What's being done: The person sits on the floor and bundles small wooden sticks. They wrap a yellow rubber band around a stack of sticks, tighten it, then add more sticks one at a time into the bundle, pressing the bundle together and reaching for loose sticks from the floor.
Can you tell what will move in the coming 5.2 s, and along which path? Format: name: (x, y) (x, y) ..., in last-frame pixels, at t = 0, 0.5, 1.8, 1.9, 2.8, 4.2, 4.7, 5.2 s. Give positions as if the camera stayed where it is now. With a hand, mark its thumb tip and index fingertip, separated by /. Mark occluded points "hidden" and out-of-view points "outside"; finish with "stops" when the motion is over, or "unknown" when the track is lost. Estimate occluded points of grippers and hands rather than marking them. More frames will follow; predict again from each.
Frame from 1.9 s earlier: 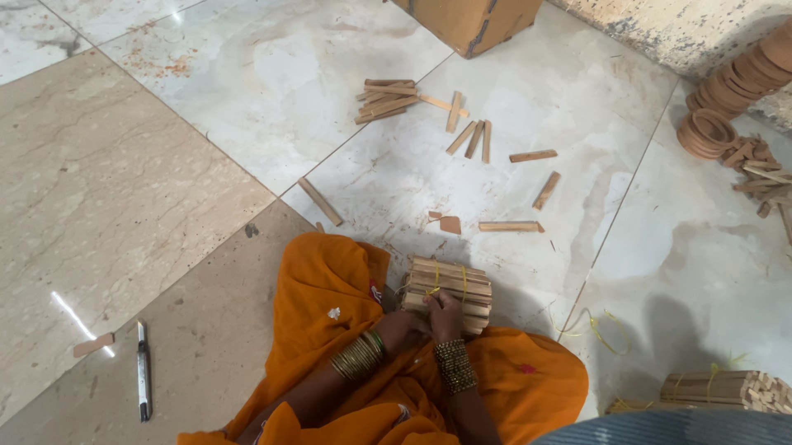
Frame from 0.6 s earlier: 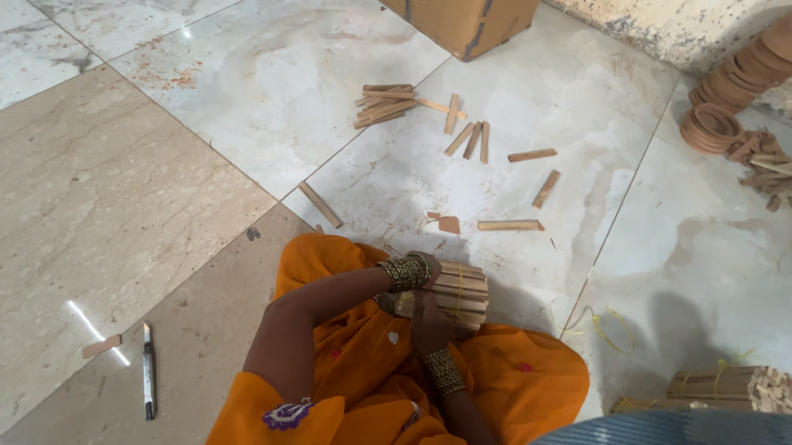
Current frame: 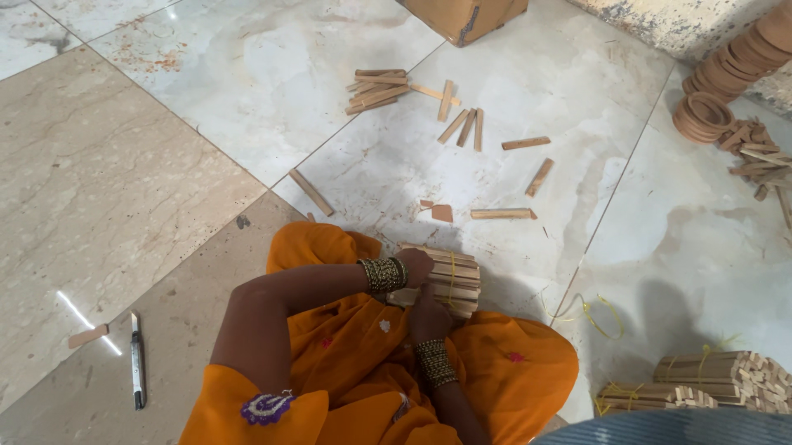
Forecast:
left hand: (423, 283)/(422, 273) (424, 281)/(423, 273) (422, 290)/(423, 285) (423, 292)/(423, 283) (428, 276)/(427, 270) (415, 279)/(413, 278) (414, 281)/(414, 277) (401, 271)/(401, 267)
right hand: (415, 290)/(426, 281) (410, 300)/(419, 284) (421, 280)/(425, 283) (420, 279)/(423, 281) (426, 286)/(424, 277) (445, 271)/(444, 261) (416, 284)/(420, 284) (424, 290)/(424, 288)

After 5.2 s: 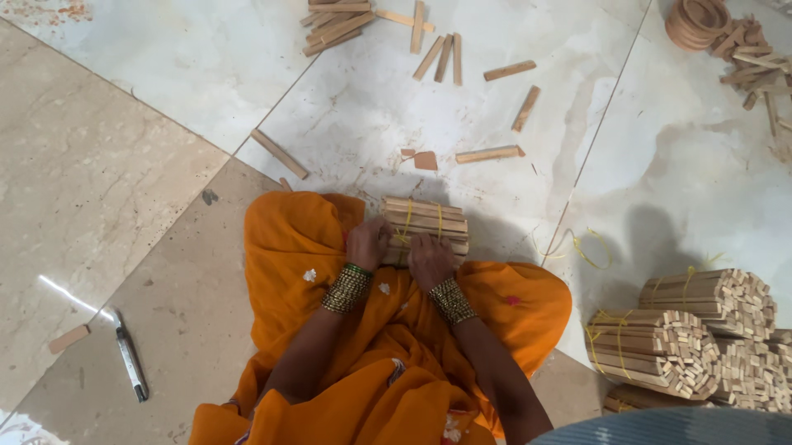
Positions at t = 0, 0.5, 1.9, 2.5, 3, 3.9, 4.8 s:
bundle of wooden sticks tied with yellow string: (423, 231) (423, 235) (422, 234) (403, 204) (404, 196) (454, 216) (460, 209)
left hand: (389, 232)/(389, 229) (390, 191)/(402, 200) (381, 188)/(404, 197) (389, 163)/(388, 140) (393, 161)/(395, 137) (467, 191)/(450, 177) (443, 192)/(434, 164)
right hand: (415, 250)/(415, 247) (512, 211)/(484, 207) (477, 202)/(447, 207) (452, 188)/(427, 185) (448, 192)/(424, 191) (500, 193)/(466, 191) (503, 208)/(498, 186)

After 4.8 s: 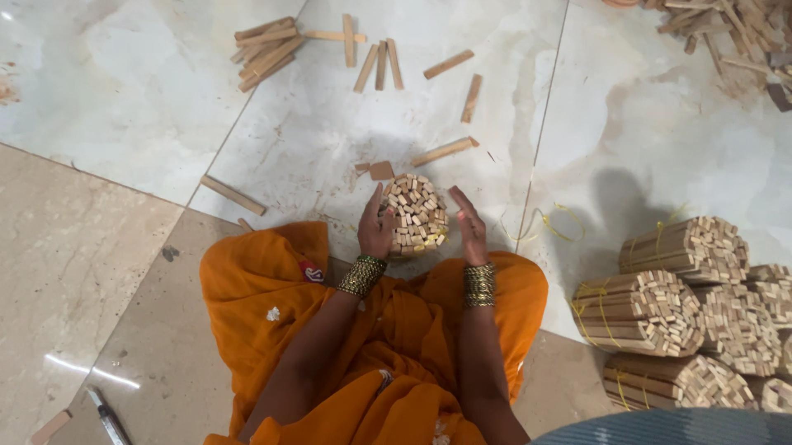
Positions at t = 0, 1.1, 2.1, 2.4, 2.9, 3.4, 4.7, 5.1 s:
flat wooden stick: (442, 152) (442, 152) (442, 152) (442, 152) (442, 152) (442, 152) (493, 172) (450, 200)
left hand: (393, 204)/(379, 177) (374, 232)/(369, 219) (379, 234)/(372, 222) (376, 232)/(370, 220) (408, 201)/(391, 165) (391, 198)/(370, 170) (406, 220)/(385, 174) (403, 218)/(388, 180)
right hand: (454, 208)/(447, 186) (461, 233)/(459, 226) (449, 237)/(445, 234) (452, 234)/(454, 229) (416, 213)/(431, 182) (411, 219)/(427, 187) (498, 158)/(523, 134) (463, 197)/(476, 178)

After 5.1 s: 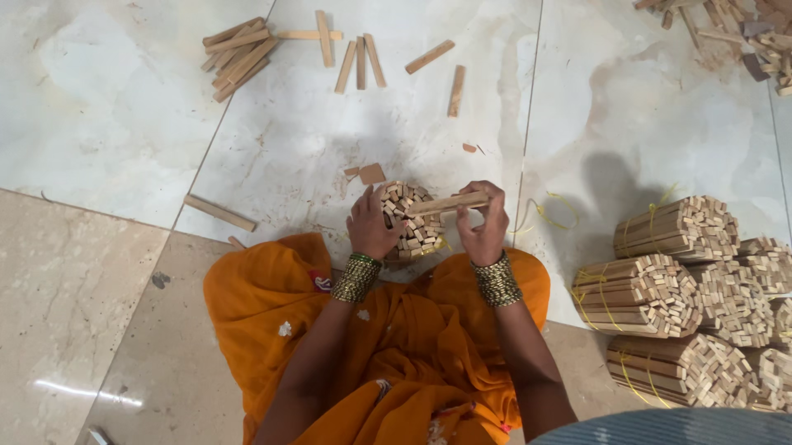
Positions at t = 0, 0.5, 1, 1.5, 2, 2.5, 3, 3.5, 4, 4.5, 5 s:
flat wooden stick: (447, 203) (434, 211) (446, 218) (424, 226) hidden hidden hidden hidden hidden hidden hidden
flat wooden stick: (220, 213) (220, 213) (220, 213) (220, 213) (220, 213) (220, 213) (227, 217) (319, 210) (341, 213) (471, 228) (444, 224)
left hand: (399, 224)/(381, 187) (397, 220)/(382, 189) (402, 217)/(403, 185) (402, 217)/(404, 190) (400, 209)/(405, 185) (276, 175)/(229, 183) (264, 199)/(241, 202) (324, 222)/(331, 208) (337, 255)/(352, 242) (418, 261)/(408, 225) (415, 257)/(407, 233)
right hand: (461, 202)/(474, 183) (449, 212)/(464, 198) (460, 220)/(477, 203) (434, 232)/(442, 214) (417, 235)/(409, 197) (387, 241)/(396, 199) (412, 222)/(414, 194) (407, 232)/(404, 214) (366, 251)/(364, 235) (494, 229)/(501, 222) (472, 220)/(472, 215)

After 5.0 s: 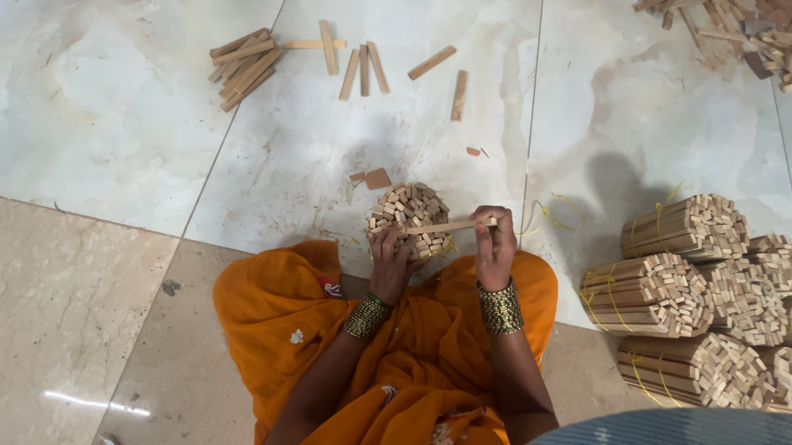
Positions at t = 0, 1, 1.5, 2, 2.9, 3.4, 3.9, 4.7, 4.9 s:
small pile of wooden sticks: (245, 66) (245, 66) (245, 66) (245, 66) (245, 66) (242, 64) (277, 110) (322, 179) (320, 178)
left hand: (422, 260)/(414, 237) (421, 264)/(360, 215) (420, 267)/(361, 212) (372, 230)/(344, 198) (325, 121)/(289, 93) (279, 39)/(237, 4) (308, 87)/(280, 67) (350, 175)/(334, 141) (348, 175)/(334, 142)
right hand: (479, 222)/(479, 216) (417, 218)/(415, 197) (376, 213)/(380, 160) (395, 227)/(407, 182) (394, 239)/(401, 197) unknown

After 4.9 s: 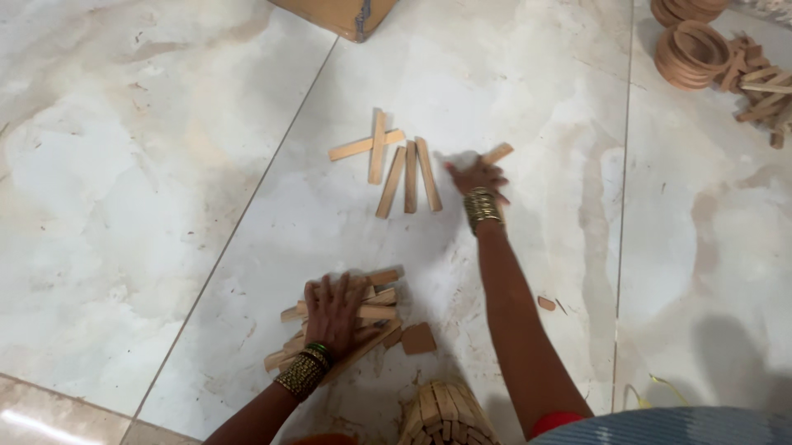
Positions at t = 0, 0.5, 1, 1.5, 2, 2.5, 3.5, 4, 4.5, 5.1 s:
bundle of wooden sticks tied with yellow string: (445, 417) (445, 417) (445, 417) (445, 417) (445, 417) (445, 417) (431, 410) (471, 418) (469, 411) (465, 413)
small pile of wooden sticks: (339, 320) (341, 320) (336, 324) (339, 318) (338, 341) (338, 349) stops
flat wooden stick: (486, 161) (434, 245) (421, 262) stops
flat wooden stick: (428, 174) (361, 225) hidden hidden hidden hidden hidden hidden hidden hidden
flat wooden stick: (391, 182) (301, 256) (292, 280) stops
pale flat wooden stick: (377, 146) (377, 146) (235, 190) (379, 233) outside outside outside outside outside outside
pale flat wooden stick: (366, 145) (366, 145) (253, 179) (382, 243) (651, 421) outside outside outside hidden hidden
left hand: (379, 329)/(363, 278) (386, 331)/(366, 274) (385, 328)/(367, 279) (385, 329)/(370, 273) (407, 358)/(380, 295) outside outside/(436, 420) outside/(489, 415) outside/(457, 418) outside/(438, 414)
right hand: (444, 161)/(486, 154) (388, 260)/(380, 251) (274, 224)/(255, 193) (404, 250)/(399, 245) outside outside outside outside outside outside

